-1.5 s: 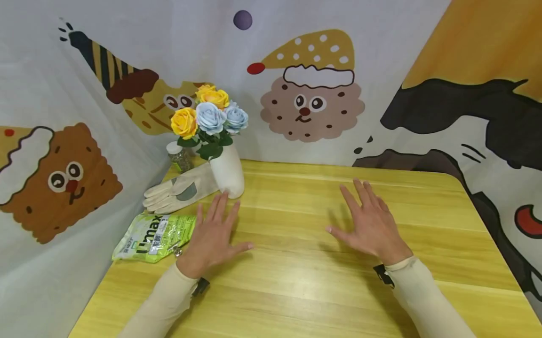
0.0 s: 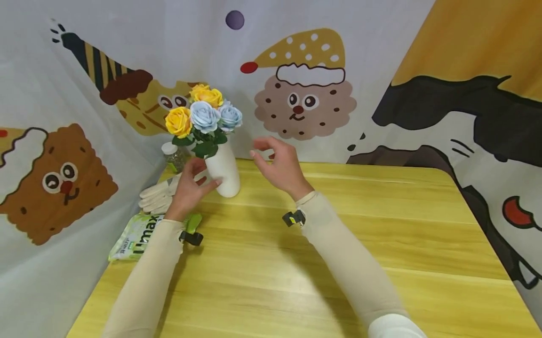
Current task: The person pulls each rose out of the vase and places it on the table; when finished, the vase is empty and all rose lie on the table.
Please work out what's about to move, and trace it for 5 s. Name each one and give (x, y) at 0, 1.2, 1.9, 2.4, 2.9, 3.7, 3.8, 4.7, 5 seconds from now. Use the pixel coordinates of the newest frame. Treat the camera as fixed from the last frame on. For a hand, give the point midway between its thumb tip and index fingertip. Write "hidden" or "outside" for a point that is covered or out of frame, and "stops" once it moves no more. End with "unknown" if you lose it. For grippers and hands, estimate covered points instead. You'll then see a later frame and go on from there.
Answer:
light blue rose: (229, 117) (229, 118) (232, 110) (235, 97) (253, 89) (320, 86) (330, 90) (300, 131) (279, 148)
right hand: (253, 147) (227, 136) (228, 124) (228, 115) (239, 106) (293, 99) (301, 99) (287, 150) (271, 167)

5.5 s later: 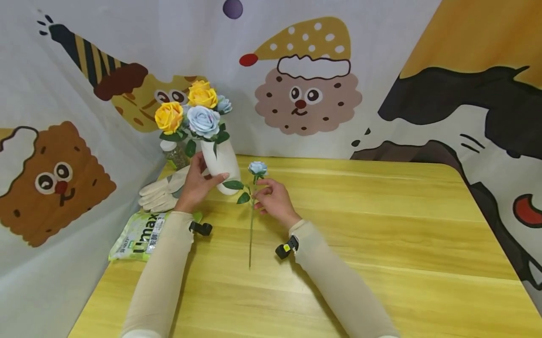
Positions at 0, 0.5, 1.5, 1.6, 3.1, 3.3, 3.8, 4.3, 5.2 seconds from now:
light blue rose: (257, 169) (253, 179) (255, 184) (255, 185) hidden hidden hidden hidden (254, 185)
light blue rose: (203, 121) (203, 121) (203, 121) (203, 121) (203, 121) (210, 121) (208, 124) (222, 112) (240, 93)
right hand: (255, 189) (251, 199) (255, 203) (254, 204) (213, 148) (214, 143) (212, 140) (218, 129) (230, 113)

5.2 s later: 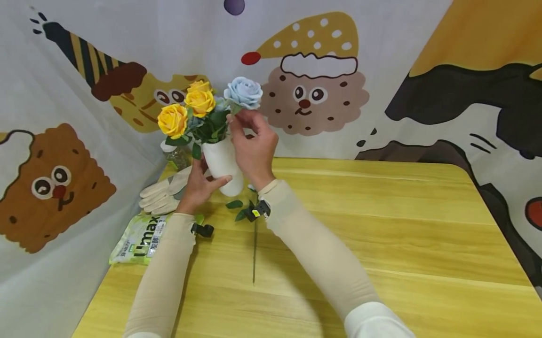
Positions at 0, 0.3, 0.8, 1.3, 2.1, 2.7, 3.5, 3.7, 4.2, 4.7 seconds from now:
light blue rose: (243, 93) (261, 84) (320, 80) (351, 103) (297, 133) (285, 157) (274, 178) (276, 182) (275, 182) (273, 186)
right hand: (232, 113) (243, 104) (287, 95) (319, 111) (287, 155) (283, 177) (279, 198) (278, 200) (276, 202) (277, 192)

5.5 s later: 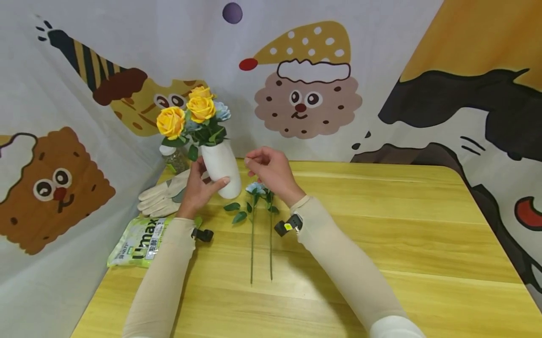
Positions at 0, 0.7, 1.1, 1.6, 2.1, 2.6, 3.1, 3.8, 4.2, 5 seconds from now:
light blue rose: (222, 112) (222, 112) (221, 111) (220, 109) (229, 98) (220, 105) (223, 97) (224, 92) (215, 88) (199, 66)
right hand: (246, 160) (227, 123) (218, 126) (218, 124) (226, 111) (219, 114) (220, 107) (220, 101) (214, 102) (200, 84)

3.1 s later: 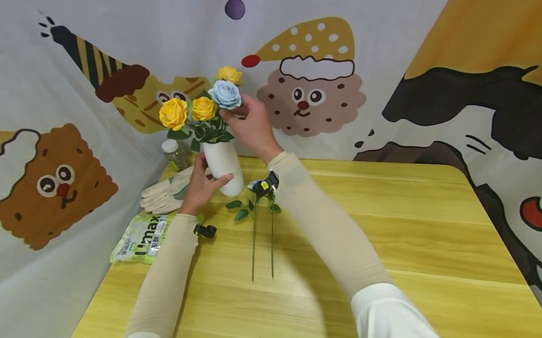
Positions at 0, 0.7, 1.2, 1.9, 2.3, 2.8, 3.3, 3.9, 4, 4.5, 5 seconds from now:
light blue rose: (225, 94) (225, 89) (216, 86) (199, 64) (205, 42) (231, 41) (246, 74) (276, 107) (291, 114) (356, 125) (343, 136)
right hand: (222, 104) (222, 98) (216, 99) (202, 81) (205, 63) (226, 62) (239, 86) (262, 109) (271, 114) (328, 128) (329, 150)

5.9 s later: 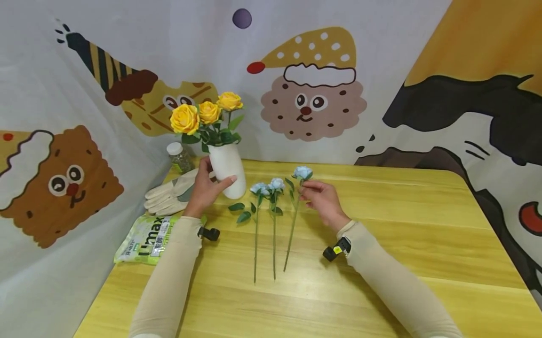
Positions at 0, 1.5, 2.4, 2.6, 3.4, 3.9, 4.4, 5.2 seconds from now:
light blue rose: (303, 174) (293, 186) (293, 190) hidden hidden hidden hidden hidden
yellow rose: (229, 101) (229, 101) (229, 101) (229, 101) (229, 101) (232, 103) (244, 87) (291, 86)
right hand: (302, 187) (300, 193) (265, 145) (255, 133) (232, 128) (230, 121) (236, 109) (271, 102)

